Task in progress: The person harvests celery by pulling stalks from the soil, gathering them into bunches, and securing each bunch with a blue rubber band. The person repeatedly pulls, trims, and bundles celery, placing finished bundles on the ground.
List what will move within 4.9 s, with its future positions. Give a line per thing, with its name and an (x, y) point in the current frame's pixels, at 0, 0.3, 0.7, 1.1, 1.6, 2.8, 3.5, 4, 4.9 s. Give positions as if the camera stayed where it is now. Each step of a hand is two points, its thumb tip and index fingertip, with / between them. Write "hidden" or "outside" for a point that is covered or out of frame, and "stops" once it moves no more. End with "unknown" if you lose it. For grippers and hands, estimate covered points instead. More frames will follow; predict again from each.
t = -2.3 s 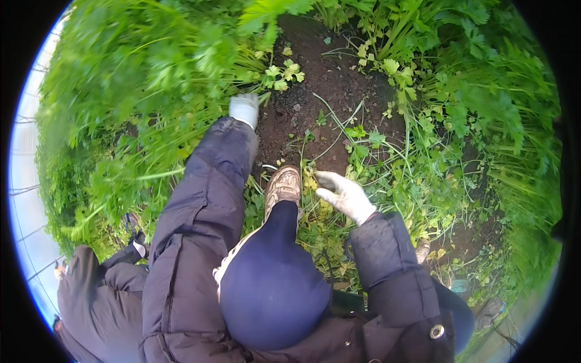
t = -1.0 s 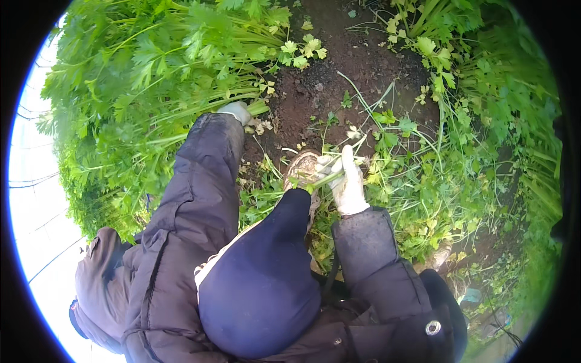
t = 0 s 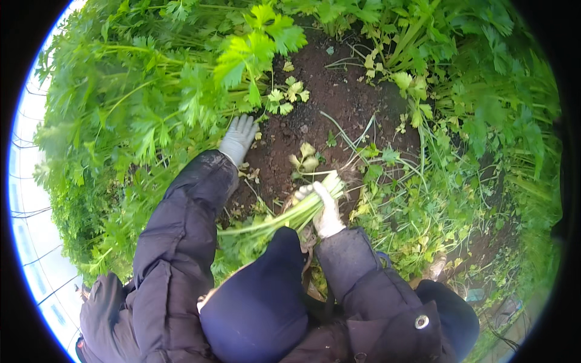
bunch of celery with roots: (292, 214) (292, 219) (319, 231) outside outside (406, 241) (391, 248) (387, 318) (381, 319)
left hand: (245, 142)/(255, 119) (230, 117)/(228, 108) (225, 148)/(220, 140) unknown
right hand: (317, 183)/(310, 188) (314, 185)/(305, 184) (351, 201)/(340, 188) outside/(470, 352) unknown

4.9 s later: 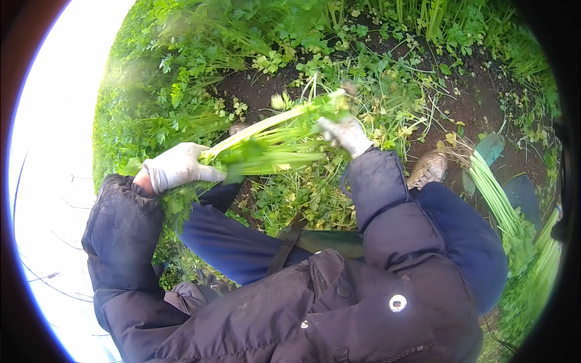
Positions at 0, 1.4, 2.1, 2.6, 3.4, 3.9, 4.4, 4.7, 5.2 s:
bunch of celery with roots: (254, 152) (243, 161) (231, 151) (238, 153) (271, 111) (309, 153) (306, 174) stops
left hand: (222, 178)/(218, 168) (200, 170)/(221, 132) (185, 167)/(196, 131) (200, 171)/(205, 144) (238, 136)/(244, 130) (296, 174)/(301, 172) (288, 188)/(293, 191) stops
right hand: (328, 119)/(329, 121) (301, 108)/(296, 115) (330, 122)/(334, 103) (368, 121)/(378, 112) (402, 112)/(414, 101) (315, 132)/(316, 144) (371, 102)/(377, 87) (355, 126)/(357, 123) (335, 177)/(333, 173)

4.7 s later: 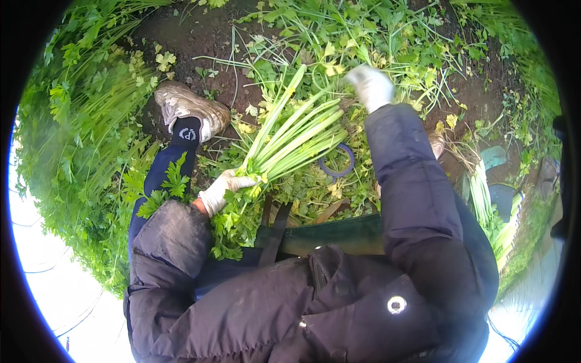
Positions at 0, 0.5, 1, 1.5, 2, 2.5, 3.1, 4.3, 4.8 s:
bunch of celery with roots: (275, 152) (272, 152) (275, 148) (278, 147) (276, 150) (278, 153) (282, 151) (287, 153) (352, 233)
left hand: (255, 180)/(262, 173) (254, 179)/(261, 172) (253, 176)/(260, 170) (258, 176)/(263, 170) (262, 180)/(264, 173) (263, 185)/(255, 174) (263, 185)/(253, 171) (283, 194)/(290, 172) (316, 235)/(312, 140)
right hand: (341, 84)/(344, 79) (310, 147)/(307, 141) (334, 103)/(331, 107) (331, 75)/(340, 56) (293, 70)/(296, 76) (271, 106)/(272, 74) (311, 112)/(315, 106) (336, 116)/(279, 113) (335, 262)/(291, 80)

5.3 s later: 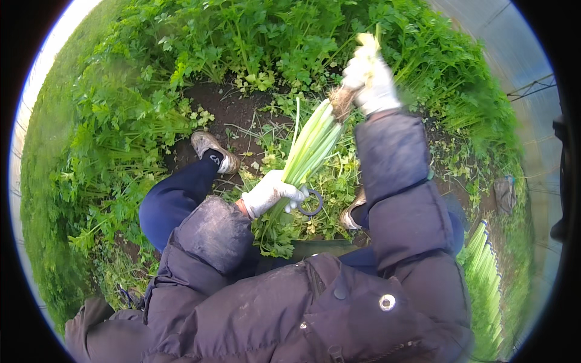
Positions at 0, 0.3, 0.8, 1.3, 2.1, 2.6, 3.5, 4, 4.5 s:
bunch of celery with roots: (301, 159) (270, 142) (273, 143) (277, 146) (280, 145) (287, 146) (296, 155) (290, 164) (293, 168)
left hand: (301, 196)/(304, 190) (287, 161)/(287, 159) (286, 160)/(287, 156) (289, 164)/(288, 162) (289, 165)/(287, 160) (296, 166)/(297, 166) (297, 160)/(298, 146) (289, 117)/(292, 109) (286, 112)/(289, 85)
right hand: (376, 42)/(365, 53) (313, 113)/(328, 88) (305, 113)/(317, 111) (306, 111)/(313, 113) (313, 109)/(312, 106) (297, 115)/(283, 115) (274, 140)/(278, 127) (284, 142)/(272, 133) (276, 153)/(270, 142)

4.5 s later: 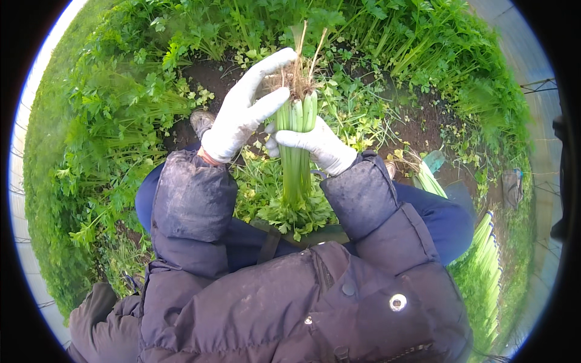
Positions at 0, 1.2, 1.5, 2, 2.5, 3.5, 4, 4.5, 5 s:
bunch of celery with roots: (296, 152) (293, 159) (292, 160) (288, 163) (227, 111) (503, 173) (435, 203) stops
left hand: (287, 91)/(290, 61) (296, 121)/(299, 112) (300, 127)/(300, 121) (297, 123)/(300, 108) (193, 47)/(204, 45) (432, 122)/(419, 94) (413, 172)/(420, 146) (417, 196)/(427, 182) (429, 186)/(443, 164)
right hand: (277, 136)/(270, 124) (280, 143)/(270, 122) (271, 147)/(263, 132) (265, 160)/(253, 144) (265, 174)/(261, 155) (497, 170)/(506, 162) (416, 200)/(430, 184) (453, 197)/(472, 177) (420, 193)/(426, 186)

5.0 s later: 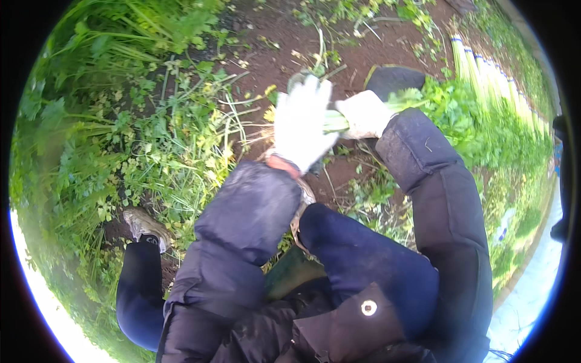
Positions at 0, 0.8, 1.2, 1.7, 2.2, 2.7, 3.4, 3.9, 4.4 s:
bunch of celery with roots: (368, 118) (364, 130) (360, 121) (358, 122) (358, 121) (350, 117) hidden hidden hidden
left hand: (337, 126)/(326, 81) (307, 117)/(309, 119) (258, 114)/(252, 94) (289, 122)/(290, 111) (300, 122)/(301, 106) (304, 107)/(303, 106) (158, 336)/(152, 330) (192, 279)/(184, 275) (172, 285)/(170, 281)
right hand: (342, 131)/(341, 112) (346, 133)/(343, 121) (346, 126)/(344, 112) (346, 130)/(338, 99) (346, 131)/(337, 107) (345, 124)/(338, 108) (240, 68)/(203, 28) (157, 265)/(144, 249) unknown

